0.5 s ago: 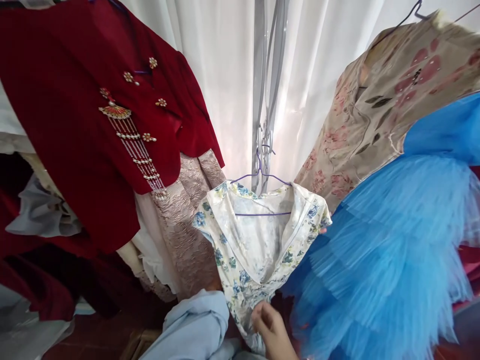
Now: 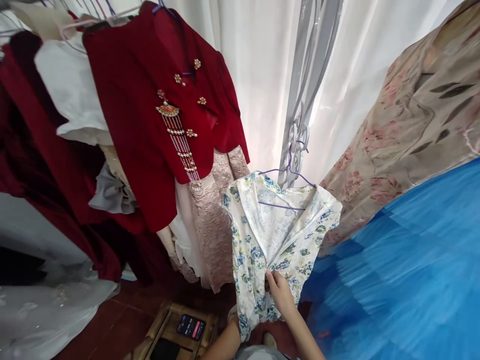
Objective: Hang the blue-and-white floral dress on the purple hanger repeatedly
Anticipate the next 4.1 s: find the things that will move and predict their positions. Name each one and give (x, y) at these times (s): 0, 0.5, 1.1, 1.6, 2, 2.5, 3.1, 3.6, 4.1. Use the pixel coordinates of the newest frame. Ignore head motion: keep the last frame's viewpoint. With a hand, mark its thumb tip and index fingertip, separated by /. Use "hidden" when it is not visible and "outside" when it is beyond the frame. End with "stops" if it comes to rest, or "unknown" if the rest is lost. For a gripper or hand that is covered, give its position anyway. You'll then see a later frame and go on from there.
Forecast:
blue-and-white floral dress: (271, 250) (270, 261) (280, 234) (283, 239) (284, 241) (289, 222) (280, 233) (298, 307) (271, 276)
right hand: (267, 271)/(269, 285) (267, 278)/(270, 293) (268, 259)/(266, 269) (292, 182)/(288, 188) (293, 189)/(291, 199) (278, 233)/(277, 242) (256, 245)/(259, 232) (317, 288)/(325, 293) (318, 278)/(311, 270)

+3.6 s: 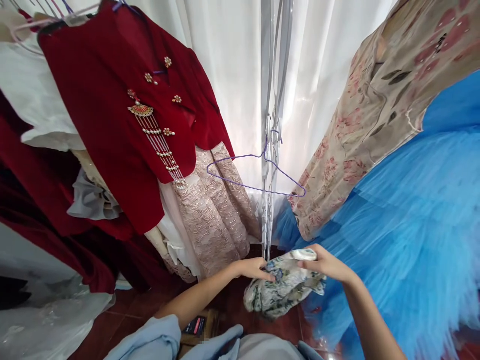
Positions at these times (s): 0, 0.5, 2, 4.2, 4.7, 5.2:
blue-and-white floral dress: (283, 284) (256, 260) (262, 211) (266, 231) (271, 230) (276, 227)
purple wire hanger: (259, 175) (259, 175) (253, 161) (276, 175) stops
right hand: (298, 264)/(306, 268) (297, 255)/(292, 250) (312, 167)/(302, 170) (268, 262)/(269, 260) (267, 267)/(272, 270) (274, 262)/(279, 266)

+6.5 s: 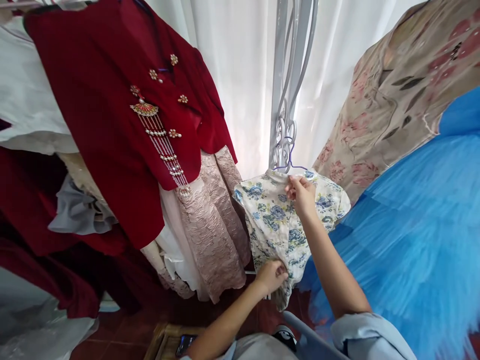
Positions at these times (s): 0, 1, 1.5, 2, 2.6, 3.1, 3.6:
blue-and-white floral dress: (285, 228) (280, 217) (276, 253) (301, 290) (284, 249) (276, 219) (287, 219)
left hand: (286, 274)/(285, 273) (267, 156)/(263, 159) (263, 208)/(262, 215) unknown
right hand: (291, 174)/(291, 182) (273, 238)/(275, 245) (251, 249)/(252, 241) (329, 258)/(331, 265) (302, 187)/(298, 189) (308, 187)/(307, 188) (311, 183)/(309, 184)

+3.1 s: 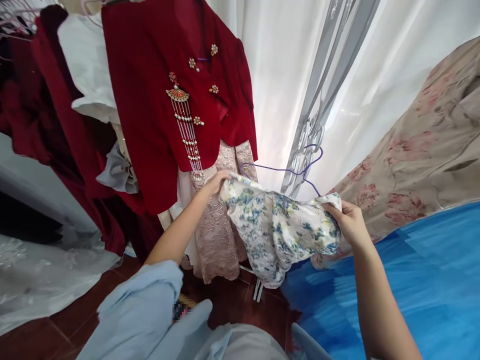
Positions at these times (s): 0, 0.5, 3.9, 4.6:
blue-and-white floral dress: (276, 228) (287, 232) (297, 237) (285, 246)
purple wire hanger: (291, 181) (305, 182) (276, 180) (276, 180)
left hand: (234, 178)/(233, 176) (276, 172)/(275, 169) unknown
right hand: (322, 205)/(321, 206) (326, 201)/(325, 202) (282, 297)/(283, 314) (288, 206)/(286, 216)

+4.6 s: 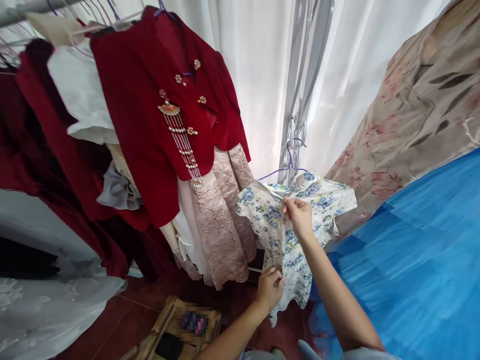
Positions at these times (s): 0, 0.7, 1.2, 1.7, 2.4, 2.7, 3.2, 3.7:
blue-and-white floral dress: (289, 235) (278, 227) (290, 213) (267, 220) (293, 283) (300, 269) (279, 253) (253, 207)
left hand: (282, 280)/(280, 287) (286, 185)/(287, 185) (291, 165)/(289, 172) unknown
right hand: (285, 197)/(285, 207) (289, 185)/(289, 192) (281, 226)/(284, 234) (270, 238)/(268, 238) (300, 256)/(304, 259) (335, 212)/(338, 215) (301, 181)/(304, 192) (305, 181)/(307, 190)

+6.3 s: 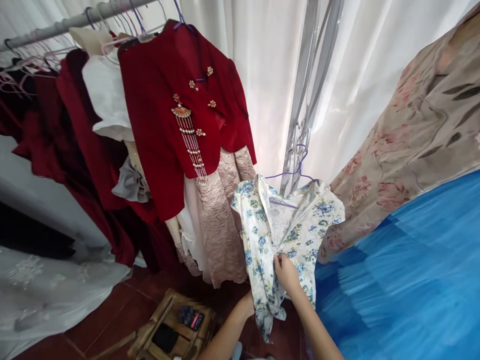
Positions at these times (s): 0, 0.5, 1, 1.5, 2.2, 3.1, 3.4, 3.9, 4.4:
blue-and-white floral dress: (281, 242) (284, 237) (284, 231) (276, 234) (291, 218) (271, 269) (260, 278) (308, 310) (285, 268)
right hand: (275, 257)/(276, 264) (277, 278)/(278, 293) (288, 191)/(285, 200) (289, 188)/(289, 194) (288, 224)/(289, 232) (254, 255)/(256, 248) (278, 260)/(279, 266) (354, 274)/(354, 279) (363, 279)/(365, 286)

